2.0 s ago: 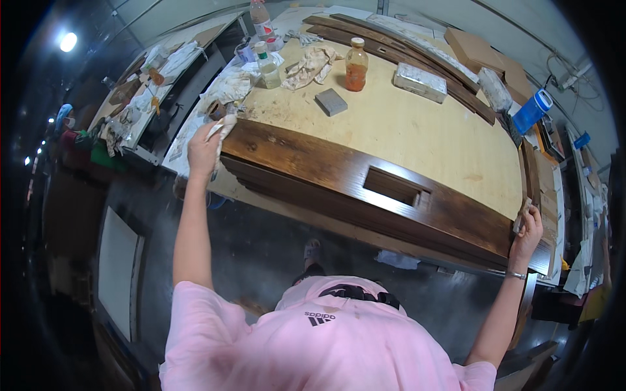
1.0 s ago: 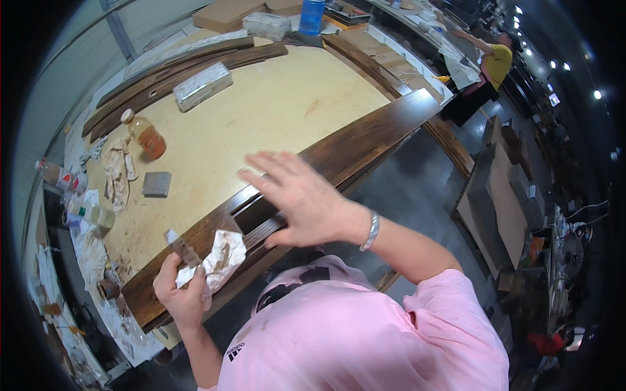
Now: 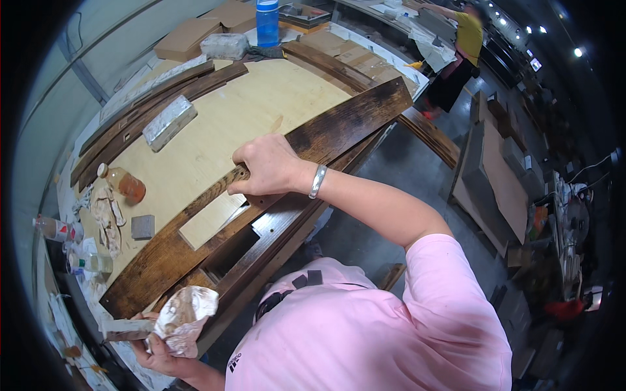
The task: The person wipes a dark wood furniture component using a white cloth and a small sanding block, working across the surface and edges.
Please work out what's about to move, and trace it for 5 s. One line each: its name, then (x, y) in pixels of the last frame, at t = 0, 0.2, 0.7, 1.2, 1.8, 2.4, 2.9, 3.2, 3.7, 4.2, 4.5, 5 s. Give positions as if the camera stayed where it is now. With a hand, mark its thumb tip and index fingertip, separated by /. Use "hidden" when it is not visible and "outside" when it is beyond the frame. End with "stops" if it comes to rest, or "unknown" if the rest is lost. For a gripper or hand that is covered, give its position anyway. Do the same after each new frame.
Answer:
stained white cloth: (186, 317) (197, 304) (260, 232) (287, 192) (286, 197) (301, 175) (268, 255) (205, 320) (201, 371) (202, 365) (200, 364) (203, 369)
small gray sanding block: (127, 329) (137, 308) (193, 232) (242, 182) (239, 188) (257, 166) (229, 247) (171, 273) (152, 357) (134, 327) (135, 316) (179, 272)
dark wood plank with rectangular cutout: (259, 181) (263, 190) (386, 59) (377, 85) (371, 86) (356, 72) (116, 324) stops
left hand: (147, 331)/(132, 313) (157, 314)/(144, 296) (221, 240)/(205, 226) (264, 192)/(254, 192) (262, 195)/(250, 194) (280, 183)/(262, 175) (258, 238)/(241, 235) (201, 317)/(184, 309) (202, 369)/(186, 362) (205, 364)/(187, 351) (201, 362)/(187, 355) (202, 367)/(187, 357)
right hand: (234, 193)/(249, 169) (237, 197)/(252, 174) (385, 52)/(388, 57) (376, 82)/(382, 86) (356, 96)/(368, 83) (359, 82)/(371, 74) (252, 236)/(233, 224) (182, 286)/(167, 273) (152, 349)/(141, 347) (137, 326)/(131, 323) (138, 321)/(138, 314) (177, 276)/(182, 268)

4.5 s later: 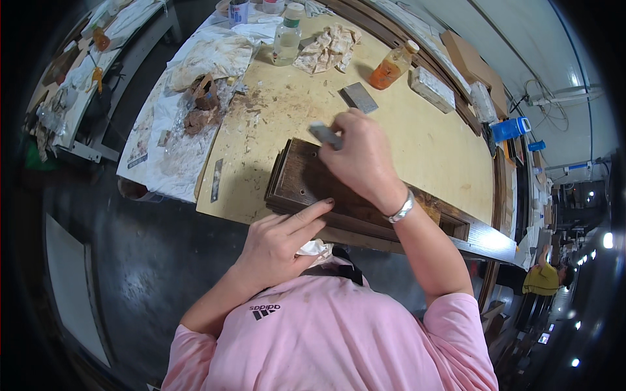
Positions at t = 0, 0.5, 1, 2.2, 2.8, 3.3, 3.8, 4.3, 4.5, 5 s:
stained white cloth: (314, 250) (312, 257) (381, 220) (404, 169) (407, 184) (334, 163) (238, 140) (305, 150) (326, 149) (323, 150)
small gray sanding block: (327, 136) (417, 188) (421, 189) (495, 236) (490, 230) stops
left hand: (318, 250)/(317, 229) (308, 254)/(315, 231) (367, 202)/(382, 180) (394, 177)/(396, 160) (394, 212)/(412, 186) (323, 184)/(337, 170) (239, 148)/(238, 131) (338, 164)/(334, 151) (337, 162)/(329, 156) (337, 168)/(327, 160)
right hand: (322, 143)/(333, 140) (412, 187)/(421, 190) (423, 198)/(429, 198) (503, 234)/(501, 232) (492, 231)/(491, 226) stops

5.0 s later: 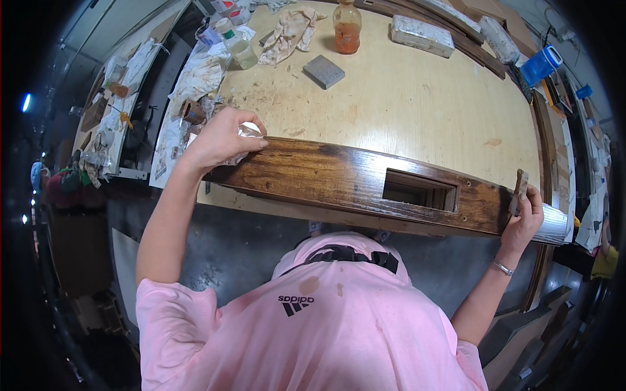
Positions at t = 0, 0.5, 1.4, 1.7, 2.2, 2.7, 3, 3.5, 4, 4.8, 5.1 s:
stained white cloth: (245, 135) (245, 134) (244, 135) (244, 135) (308, 159) (296, 154) (282, 136) (432, 170) (429, 170) (436, 161) (466, 190)
small gray sanding block: (518, 193) (518, 191) (516, 190) (516, 190) (410, 156) (547, 196) (567, 205) (562, 222) (542, 256) (534, 210) (520, 199)
left hand: (262, 147)/(256, 141) (260, 145)/(257, 140) (260, 144)/(257, 140) (270, 137)/(262, 137) (320, 171)/(327, 141) (305, 158)/(313, 135) (300, 131)/(296, 116) (440, 174)/(435, 161) (437, 169)/(432, 158) (442, 166)/(449, 153) (453, 196)/(474, 171)
right hand: (523, 194)/(522, 185) (522, 193)/(522, 183) (520, 192)/(519, 183) (518, 191)/(518, 182) (416, 167)/(422, 159) (546, 199)/(550, 201) (565, 210)/(566, 211) (560, 230)/(562, 224) (544, 256)/(549, 250) (530, 220)/(536, 209) (523, 198)/(524, 188)

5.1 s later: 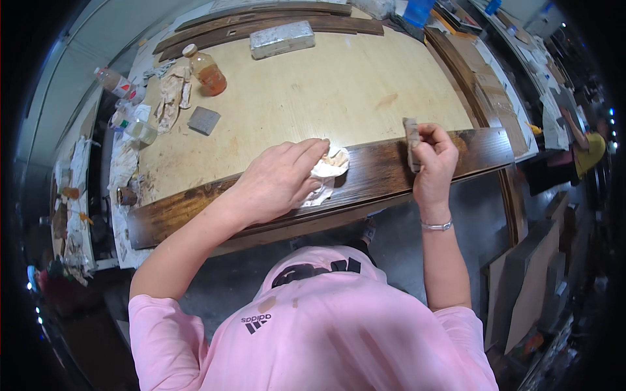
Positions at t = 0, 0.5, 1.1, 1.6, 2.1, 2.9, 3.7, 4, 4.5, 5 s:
stained white cloth: (327, 170) (340, 164) (419, 144) (455, 140) (435, 138) (268, 160) (204, 185) (232, 179) (229, 175) (246, 172)
small gray sanding block: (412, 144) (413, 147) (433, 178) (434, 176) (425, 172) (420, 156) (426, 154) (422, 151) (499, 162) (445, 187)
left hand: (315, 183)/(326, 147) (347, 150)/(333, 150) (423, 143)/(413, 135) (461, 135)/(443, 131) (436, 133)/(416, 132) (257, 165)/(261, 156) (193, 190)/(188, 177) (223, 185)/(221, 168) (225, 179)/(223, 164) (242, 175)/(239, 162)
right hand: (414, 141)/(411, 129) (418, 145)/(417, 134) (433, 184)/(435, 172) (434, 184)/(438, 169) (423, 181)/(427, 166) (417, 155)/(419, 149) (426, 153)/(423, 144) (423, 161)/(426, 150) (497, 166)/(504, 159) (441, 192)/(449, 182)

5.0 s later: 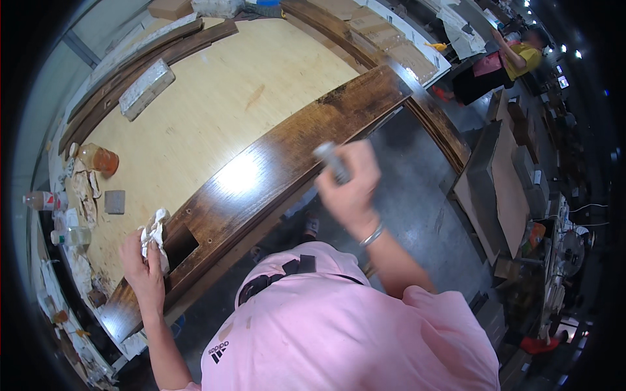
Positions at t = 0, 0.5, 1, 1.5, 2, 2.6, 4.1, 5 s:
stained white cloth: (155, 239) (126, 245) (116, 275) (118, 279) (103, 299) (116, 314) (159, 273) (187, 267)
small gray sanding block: (332, 162) (342, 147) (186, 281) (119, 345) (178, 302) (95, 288) hidden hidden
left hand: (150, 245)/(143, 234) (119, 256)/(112, 243) (108, 278)/(111, 269) (112, 278)/(119, 271) (103, 302)/(95, 282) (103, 285)/(99, 278) (118, 287)/(121, 282) (115, 290)/(118, 290)
right hand: (331, 169)/(332, 155) (342, 153)/(345, 139) (195, 285)/(189, 279) (138, 344)/(125, 341) (177, 315)/(167, 301) (117, 310)/(99, 296) (159, 312)/(147, 311) (143, 302)/(142, 297)

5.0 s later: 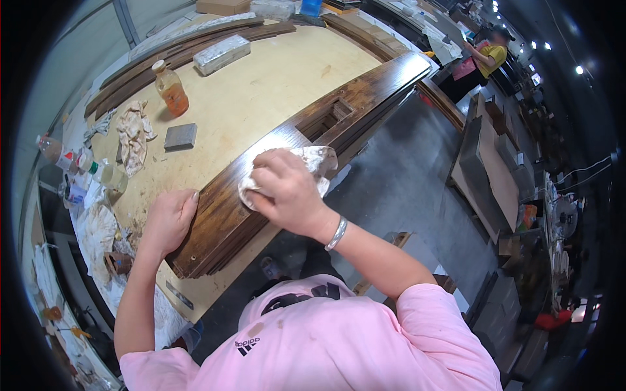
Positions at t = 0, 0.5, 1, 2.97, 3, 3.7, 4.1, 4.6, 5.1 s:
stained white cloth: (298, 171) (326, 141) (379, 156) (232, 141) stops
thin metal scraper blade: (179, 294) (179, 294) (179, 294) hidden hidden (173, 289) (207, 239) (279, 155) (354, 84)
left hand: (194, 195)/(190, 205) (191, 200)/(193, 201) (192, 200)/(194, 196) (167, 141)/(156, 130) (146, 156)/(136, 146) (181, 294)/(178, 297) (178, 291)/(175, 297) (314, 111)/(323, 96) (332, 92)/(340, 84)
right hand: (253, 194)/(260, 181) (310, 148)/(313, 132) (395, 128)/(396, 131) (375, 77)/(375, 78) (376, 77)/(376, 77) (387, 69)/(384, 70) (383, 75)/(381, 74) (378, 75)/(377, 75) (378, 74)/(374, 75)

